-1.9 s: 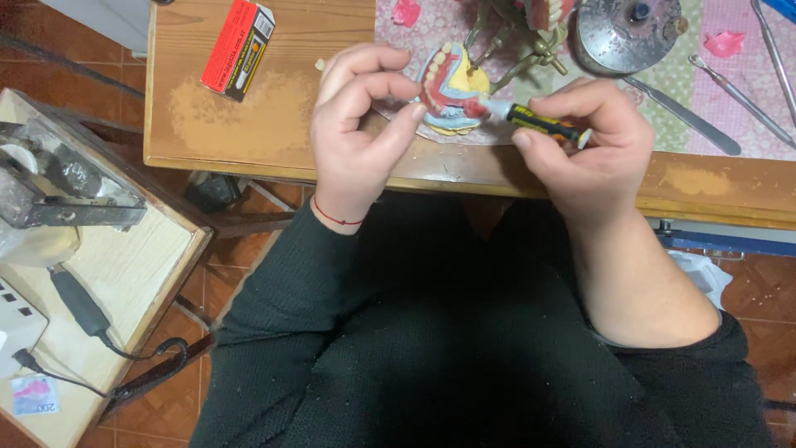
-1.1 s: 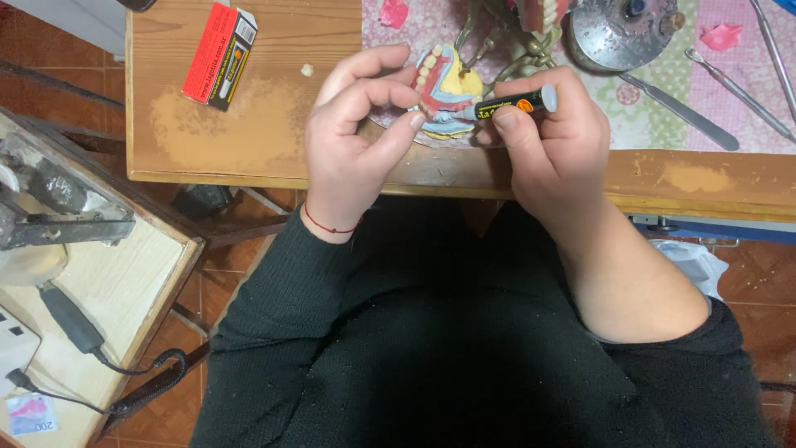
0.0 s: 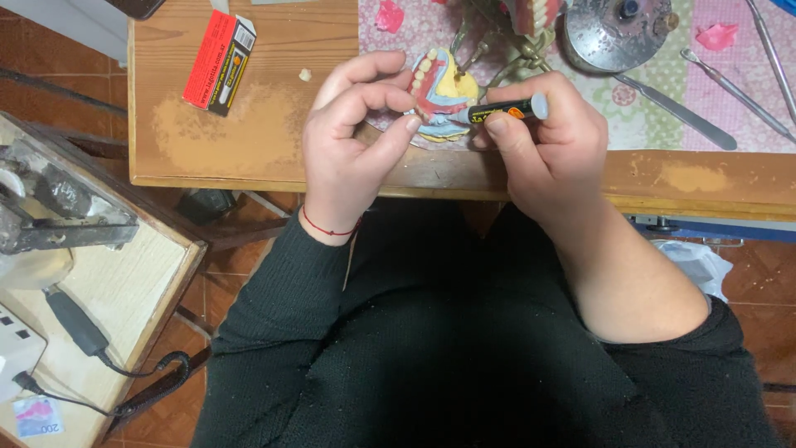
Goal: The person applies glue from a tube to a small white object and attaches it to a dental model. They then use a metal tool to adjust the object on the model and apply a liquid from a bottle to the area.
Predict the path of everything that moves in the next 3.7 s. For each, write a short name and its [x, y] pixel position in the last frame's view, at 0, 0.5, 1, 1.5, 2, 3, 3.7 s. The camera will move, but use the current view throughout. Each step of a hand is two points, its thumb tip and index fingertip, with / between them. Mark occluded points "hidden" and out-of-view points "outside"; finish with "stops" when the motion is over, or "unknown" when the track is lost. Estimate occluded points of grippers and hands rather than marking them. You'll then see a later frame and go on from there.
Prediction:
black and yellow glue tube: [500, 111] [532, 108] [531, 121] [523, 134] [500, 163] hidden [466, 215]
small white artificial tooth: [410, 111] [396, 114] [304, 92] stops
left hand: [414, 118]/[409, 103] [397, 118]/[385, 104] [312, 100]/[301, 93] [396, 125]/[388, 116] [501, 193]/[508, 182] [491, 203]/[498, 201] [438, 222]/[426, 217]
right hand: [494, 109]/[499, 107] [526, 111]/[534, 102] [518, 139]/[548, 112] [519, 146]/[544, 122] [500, 180]/[512, 157] [482, 205]/[504, 183] [476, 222]/[479, 217]

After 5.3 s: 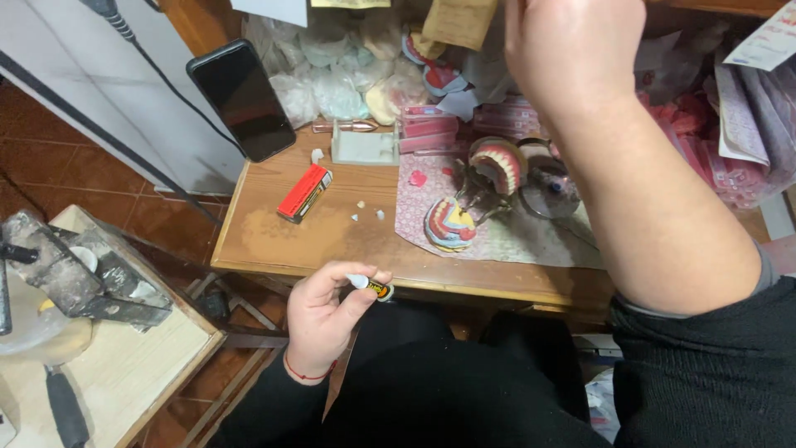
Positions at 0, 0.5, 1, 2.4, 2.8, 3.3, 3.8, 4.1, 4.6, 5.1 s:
black and yellow glue tube: [372, 287] [374, 288] [380, 280] [417, 268] [412, 266] [384, 265] [376, 287] [372, 285] [345, 284] [366, 280]
thin metal needle: hidden hidden hidden [456, 249] [452, 246] [422, 249] [419, 280] [418, 270] [416, 252] [402, 265]
left hand: [371, 290]/[370, 270] [375, 292]/[372, 273] [381, 283]/[379, 265] [428, 271]/[431, 249] [421, 268]/[426, 247] [405, 268]/[405, 245] [400, 283]/[389, 278] [397, 289]/[394, 282] [369, 285]/[368, 281] [381, 287]/[376, 270]

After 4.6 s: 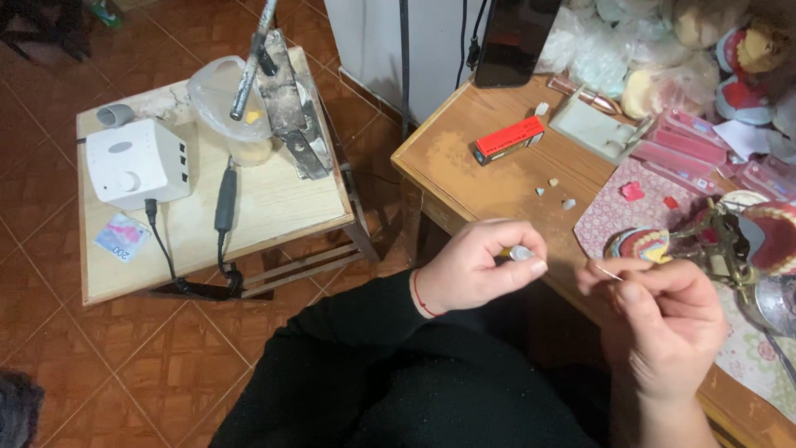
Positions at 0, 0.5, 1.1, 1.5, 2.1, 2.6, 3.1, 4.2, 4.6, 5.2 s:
black and yellow glue tube: [515, 253] [548, 265] [557, 270] [558, 271] [557, 279] [555, 279] [555, 279] [555, 281] [555, 283] [557, 272]
thin metal needle: [608, 273] [591, 276] [589, 282] [594, 286] [593, 291] [590, 291] [588, 291] [583, 293] [585, 295] [598, 292]
left hand: [542, 271]/[539, 265] [559, 281]/[565, 262] [567, 284]/[572, 264] [569, 286]/[571, 267] [568, 295]/[567, 277] [567, 295]/[566, 277] [566, 294]/[565, 278] [567, 297]/[563, 282] [568, 298]/[567, 284] [563, 285]/[568, 271]
right hand: [622, 290]/[628, 296] [621, 283]/[632, 289] [621, 288]/[639, 299] [617, 292]/[639, 311] [602, 299]/[639, 319] [599, 298]/[635, 321] [599, 297]/[631, 320] [600, 302]/[629, 326] [598, 300]/[627, 324] [614, 301]/[628, 299]

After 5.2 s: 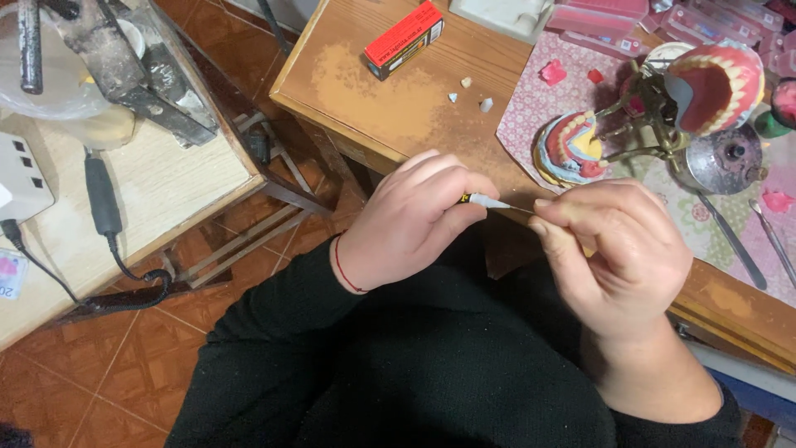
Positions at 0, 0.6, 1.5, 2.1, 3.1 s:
black and yellow glue tube: [474, 199] [491, 210] [486, 211] [481, 209] [479, 213]
thin metal needle: [521, 209] [538, 217] [536, 225] [526, 221] [519, 225]
left hand: [482, 212]/[484, 196] [501, 222]/[504, 209] [499, 224]/[503, 210] [492, 223]/[493, 210] [490, 228]/[491, 214]
right hand: [539, 215]/[552, 209] [563, 220]/[573, 223] [558, 229]/[569, 223] [547, 224]/[554, 215] [533, 228]/[543, 222]

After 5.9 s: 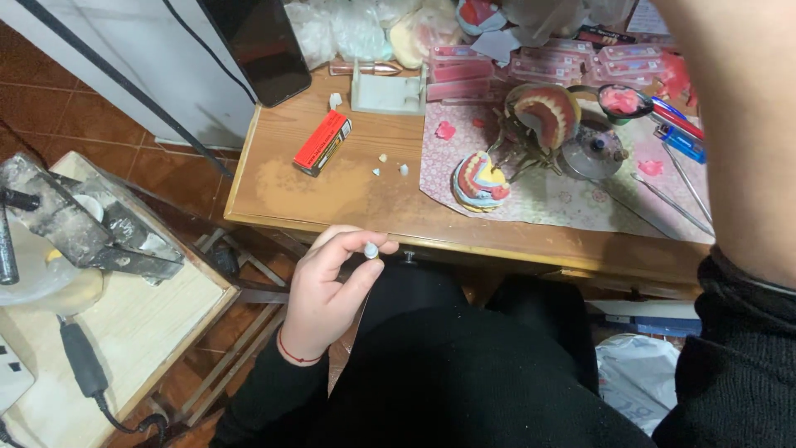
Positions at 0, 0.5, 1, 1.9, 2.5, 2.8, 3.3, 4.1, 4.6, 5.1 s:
black and yellow glue tube: [371, 251] [413, 257] [527, 250] [532, 200] [532, 201] [530, 201] [534, 221] [486, 291] [465, 276] [477, 260]
left hand: [378, 263]/[382, 242] [418, 266]/[419, 242] [490, 275]/[496, 240] [491, 216]/[483, 160] [491, 216]/[483, 160] [493, 215]/[483, 159] [507, 224]/[496, 171] [481, 292]/[488, 271] [459, 285]/[451, 270] [422, 226]/[403, 223]

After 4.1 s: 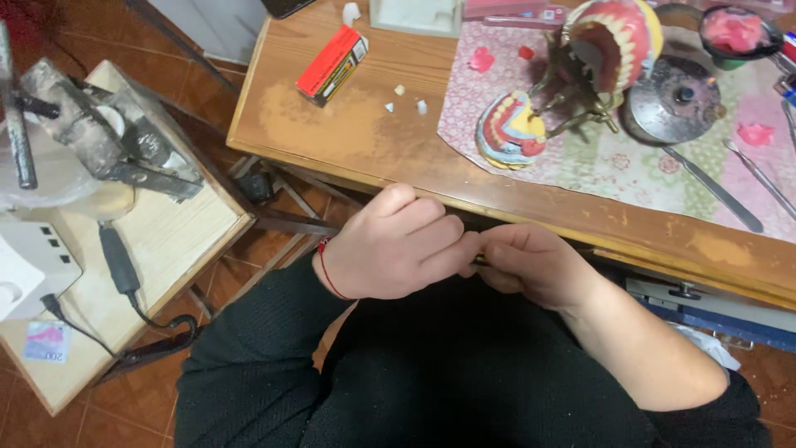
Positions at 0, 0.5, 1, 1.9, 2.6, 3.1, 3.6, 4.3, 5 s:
black and yellow glue tube: [480, 259] [454, 240] [481, 220] [513, 206] [516, 223] [583, 215] [615, 198] hidden hidden
red and black glue box: [332, 65] [332, 65] [332, 65] [332, 65] [332, 65] [447, 171] [541, 203] [553, 215] outside
small translucent glue cap: [420, 107] [420, 107] [420, 107] [482, 190] [502, 211] [643, 185] [679, 175] hidden hidden
left hand: [464, 262]/[473, 239] [438, 251]/[427, 234] [402, 178]/[380, 173] [469, 193]/[470, 190] [362, 100]/[332, 58] [434, 184]/[445, 146] [519, 235]/[536, 182] [531, 242]/[548, 189] [471, 215]/[484, 194]
right hand: [490, 251]/[467, 269] [462, 242]/[449, 242] [479, 228]/[475, 220] [507, 207]/[516, 187] [501, 228]/[506, 212] [611, 212]/[620, 190] [650, 197]/[684, 141] [611, 215]/[607, 199] outside

